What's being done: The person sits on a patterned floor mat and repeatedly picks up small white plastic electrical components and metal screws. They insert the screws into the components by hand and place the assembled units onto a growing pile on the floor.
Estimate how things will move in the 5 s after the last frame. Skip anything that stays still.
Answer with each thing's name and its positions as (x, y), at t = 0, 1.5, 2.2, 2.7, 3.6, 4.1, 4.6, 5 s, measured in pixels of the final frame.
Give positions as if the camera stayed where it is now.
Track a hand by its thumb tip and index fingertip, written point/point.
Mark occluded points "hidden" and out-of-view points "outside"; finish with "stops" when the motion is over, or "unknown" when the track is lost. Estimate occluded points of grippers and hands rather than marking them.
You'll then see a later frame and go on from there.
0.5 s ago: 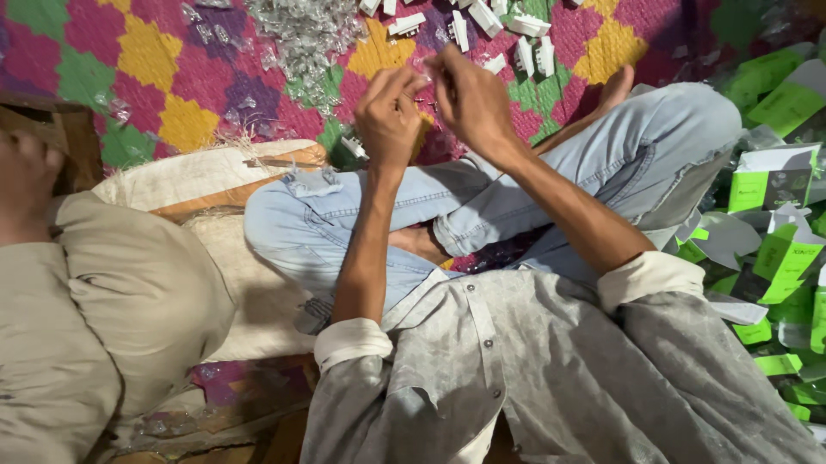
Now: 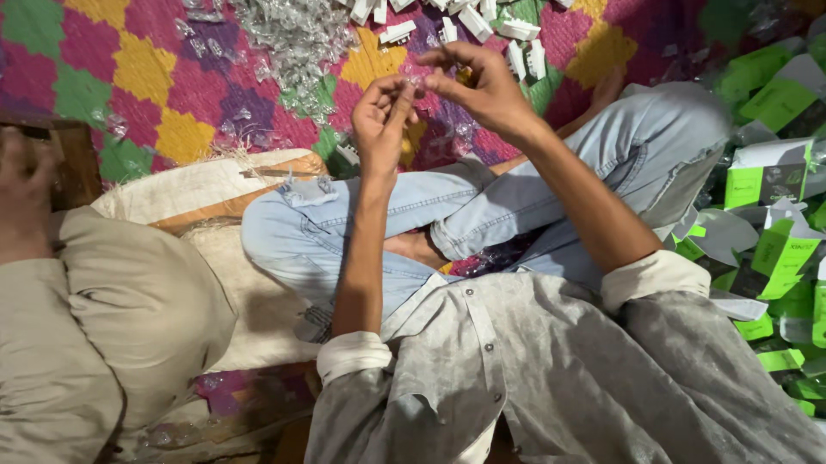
small yellow-handled screwdriver: (463, 75) (470, 69) (455, 89) (451, 88) (447, 97) (443, 99) (444, 106) (433, 121)
small clear plastic component: (417, 82) (413, 89) (415, 102) (413, 99) (408, 104) (412, 103) (407, 106) (402, 114)
left hand: (410, 89)/(409, 82) (413, 98)/(414, 79) (412, 98)/(391, 97) (413, 102)/(393, 108) (402, 98)/(402, 102) (405, 98)/(406, 103) (396, 98)/(399, 104) (392, 97)/(399, 103)
right hand: (432, 79)/(424, 64) (437, 72)/(442, 65) (421, 98)/(416, 90) (425, 93)/(418, 95) (414, 105)/(415, 103) (415, 102)/(418, 101) (411, 110)/(410, 104) (409, 119)/(411, 105)

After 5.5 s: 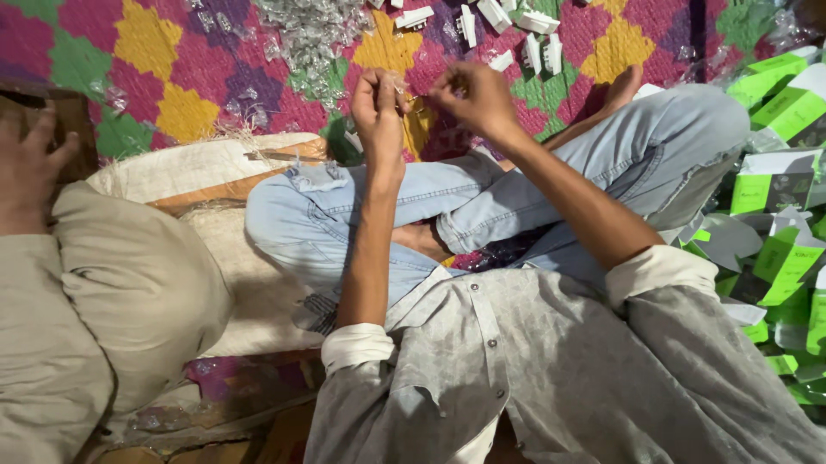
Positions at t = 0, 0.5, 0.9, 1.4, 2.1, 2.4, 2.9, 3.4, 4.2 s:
small yellow-handled screwdriver: (458, 88) (460, 83) (464, 78) (464, 92) (460, 96) (455, 96) (462, 81) (455, 70) (450, 71)
small clear plastic component: (399, 85) (420, 85) (423, 87) (419, 87) (418, 85) (417, 86) (385, 70) (277, 101) hidden
left hand: (387, 74)/(395, 81) (411, 79)/(400, 78) (416, 82)/(398, 80) (414, 82)/(386, 87) (411, 81)/(388, 86) (414, 83)/(385, 88) (375, 71)/(360, 78) (291, 88)/(269, 89) (334, 74)/(313, 67)
right hand: (435, 90)/(441, 84) (426, 88)/(419, 76) (427, 95)/(430, 80) (423, 95)/(441, 75) (423, 96)/(429, 80) (420, 98)/(429, 84) (433, 88)/(445, 80) (435, 72)/(443, 72) (433, 75)/(436, 72)

